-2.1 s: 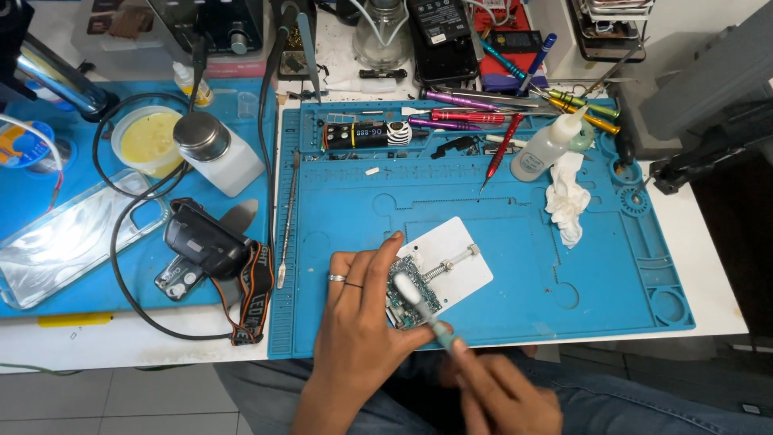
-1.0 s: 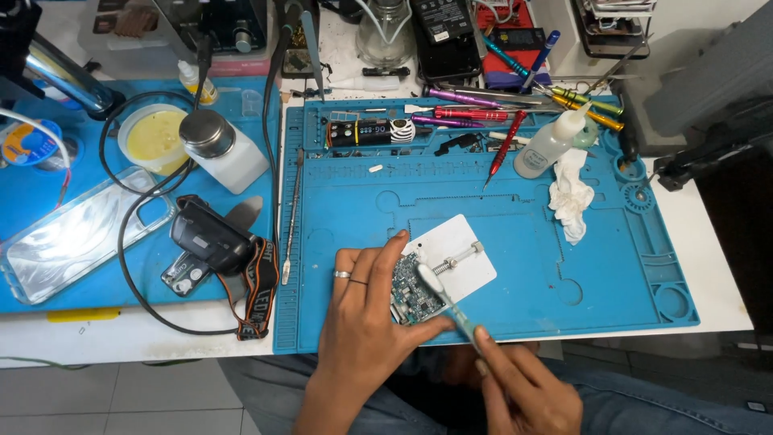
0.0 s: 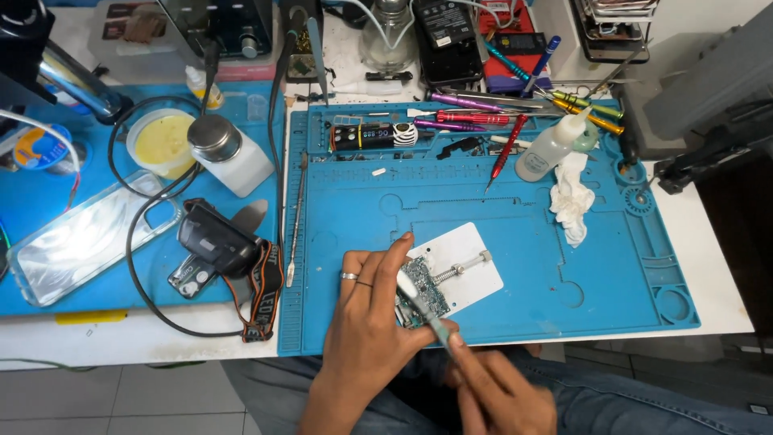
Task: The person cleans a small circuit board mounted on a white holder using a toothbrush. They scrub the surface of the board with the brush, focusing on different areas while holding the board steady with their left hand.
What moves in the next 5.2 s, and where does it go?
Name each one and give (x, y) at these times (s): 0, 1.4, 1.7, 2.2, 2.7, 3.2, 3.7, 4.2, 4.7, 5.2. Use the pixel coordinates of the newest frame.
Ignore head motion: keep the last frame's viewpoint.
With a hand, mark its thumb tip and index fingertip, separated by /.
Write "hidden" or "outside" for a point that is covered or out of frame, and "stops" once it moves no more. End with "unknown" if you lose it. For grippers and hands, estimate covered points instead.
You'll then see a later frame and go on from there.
green and white toothbrush: (444, 335) (454, 342) (437, 357) (443, 361) (481, 350) (470, 360) (450, 374) (472, 364) (466, 343) (456, 319)
left hand: (461, 318)/(408, 240) (410, 326)/(384, 253) (408, 329)/(386, 255) (403, 331)/(390, 262) (408, 330)/(389, 261) (412, 328)/(394, 266) (410, 326)/(396, 267) (431, 326)/(402, 258) (433, 317)/(406, 252) (435, 319)/(398, 244)
right hand: (467, 368)/(454, 332) (479, 380)/(467, 340) (461, 391)/(449, 356) (469, 402)/(458, 367) (507, 385)/(495, 345) (492, 404)/(486, 364) (472, 419)/(463, 378) (494, 406)/(487, 365) (490, 378)/(479, 340) (479, 358)/(467, 320)

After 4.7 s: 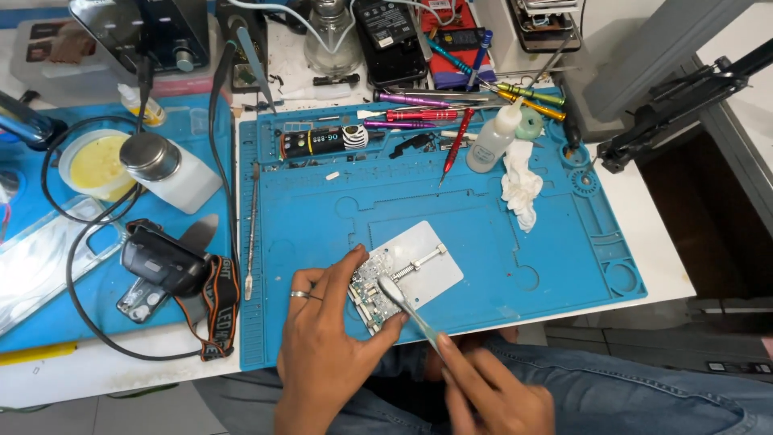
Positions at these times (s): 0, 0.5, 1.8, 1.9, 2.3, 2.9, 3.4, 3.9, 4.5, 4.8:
green and white toothbrush: (431, 335) (419, 312) (416, 309) (437, 340) (428, 325) (438, 342) (436, 330) (416, 301) (433, 339) (411, 318)
right hand: (458, 367)/(443, 331) (445, 348)/(429, 312) (435, 341)/(425, 303) (463, 375)/(443, 336) (451, 360)/(437, 323) (467, 376)/(449, 340) (460, 364)/(444, 325) (433, 335)/(425, 296) (460, 374)/(442, 334) (432, 357)/(423, 317)

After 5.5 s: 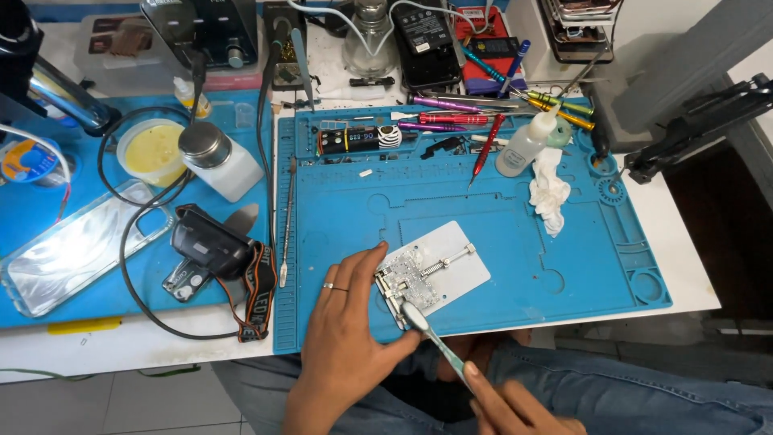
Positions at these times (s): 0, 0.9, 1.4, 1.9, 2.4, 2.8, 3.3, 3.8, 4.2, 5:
green and white toothbrush: (455, 361) (457, 361) (461, 353) (454, 338) (439, 310) (446, 310) (440, 295) (436, 344) (414, 363) (469, 317)
left hand: (417, 329)/(389, 247) (418, 330)/(384, 246) (422, 329)/(386, 246) (424, 327)/(386, 247) (424, 327)/(386, 248) (429, 327)/(387, 249) (426, 319)/(384, 246) (419, 324)/(382, 243) (425, 325)/(381, 243) (422, 327)/(371, 238)
right hand: (489, 400)/(469, 360) (489, 402)/(470, 363) (490, 397)/(473, 355) (481, 372)/(463, 330) (454, 351)/(449, 308) (459, 348)/(453, 305) (458, 337)/(450, 294) (470, 381)/(447, 341) (444, 389)/(424, 358) (511, 343)/(468, 311)

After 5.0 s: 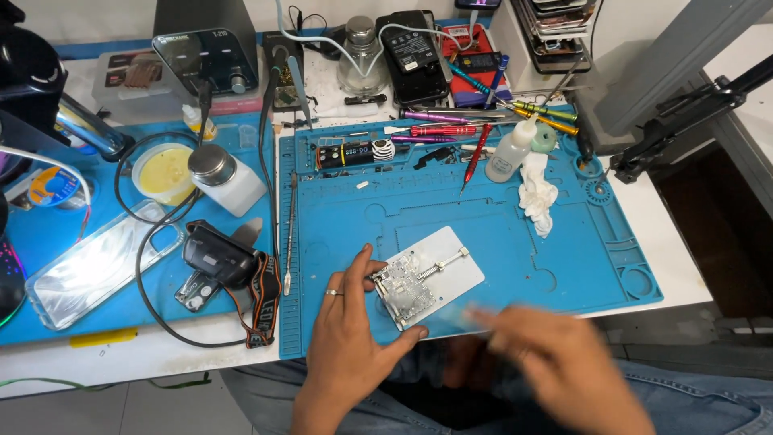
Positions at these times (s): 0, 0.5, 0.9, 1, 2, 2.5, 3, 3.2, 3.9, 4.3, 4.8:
green and white toothbrush: (465, 318) (411, 247) (400, 233) (396, 229) (406, 230) (412, 204) (400, 205) (388, 229) (393, 212) (402, 205) (385, 246)
white holder with small circuit board: (428, 274) (423, 275) (405, 283) stops
left hand: (422, 330)/(370, 246) (408, 318)/(357, 241) (358, 293)/(365, 228) (357, 292)/(357, 227) (356, 292)/(360, 232) (359, 293)/(364, 234) (397, 302)/(356, 230) stops
right hand: (506, 342)/(464, 312) (443, 220)/(410, 235) (425, 203)/(394, 221) (420, 203)/(391, 220) (399, 241)/(414, 224) (403, 210)/(415, 200) (392, 207)/(406, 197) (382, 233)/(396, 218) (388, 213)/(402, 206) (396, 204)/(410, 190) (372, 257)/(388, 234)

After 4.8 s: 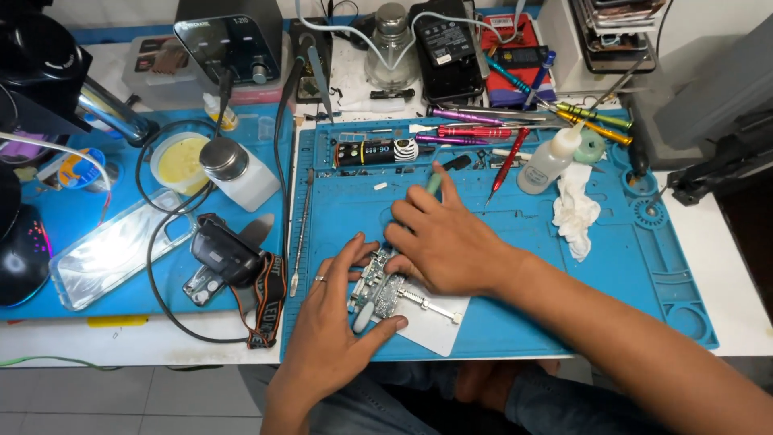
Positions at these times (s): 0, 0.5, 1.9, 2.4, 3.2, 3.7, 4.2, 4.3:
green and white toothbrush: (396, 256) (430, 209) (425, 240) (428, 222) (434, 205) (406, 245) (428, 203) (402, 253)
right hand: (380, 267)/(401, 243) (423, 212)/(440, 195) (417, 247)/(437, 231) (422, 228)/(436, 211) (425, 215)/(442, 197) (395, 258)/(412, 234) (420, 210)/(438, 190) (394, 254)/(414, 230)

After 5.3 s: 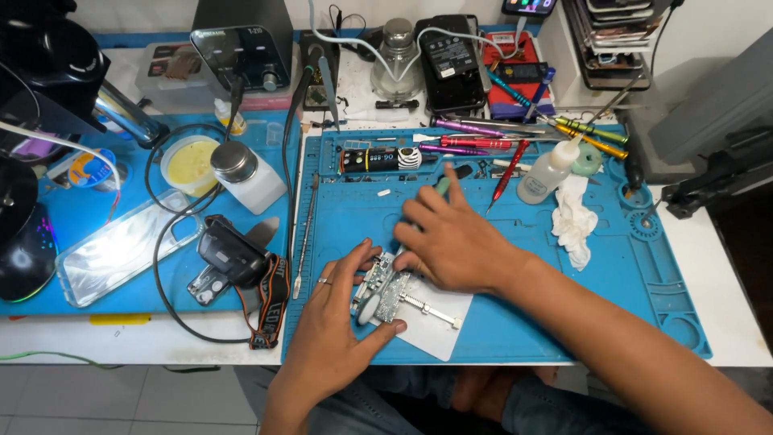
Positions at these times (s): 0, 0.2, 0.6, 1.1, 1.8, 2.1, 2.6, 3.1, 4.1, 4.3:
green and white toothbrush: (401, 254) (428, 209) (413, 240) (419, 235) (438, 216) (435, 220) (418, 255) (436, 215) (425, 212) (402, 260)
right hand: (390, 266)/(408, 241) (418, 217)/(436, 198) (403, 247)/(418, 229) (412, 242)/(427, 227) (426, 231)/(441, 215) (428, 226)/(442, 213) (410, 268)/(424, 242) (429, 220)/(442, 208) (416, 218)/(431, 199) (390, 271)/(408, 243)

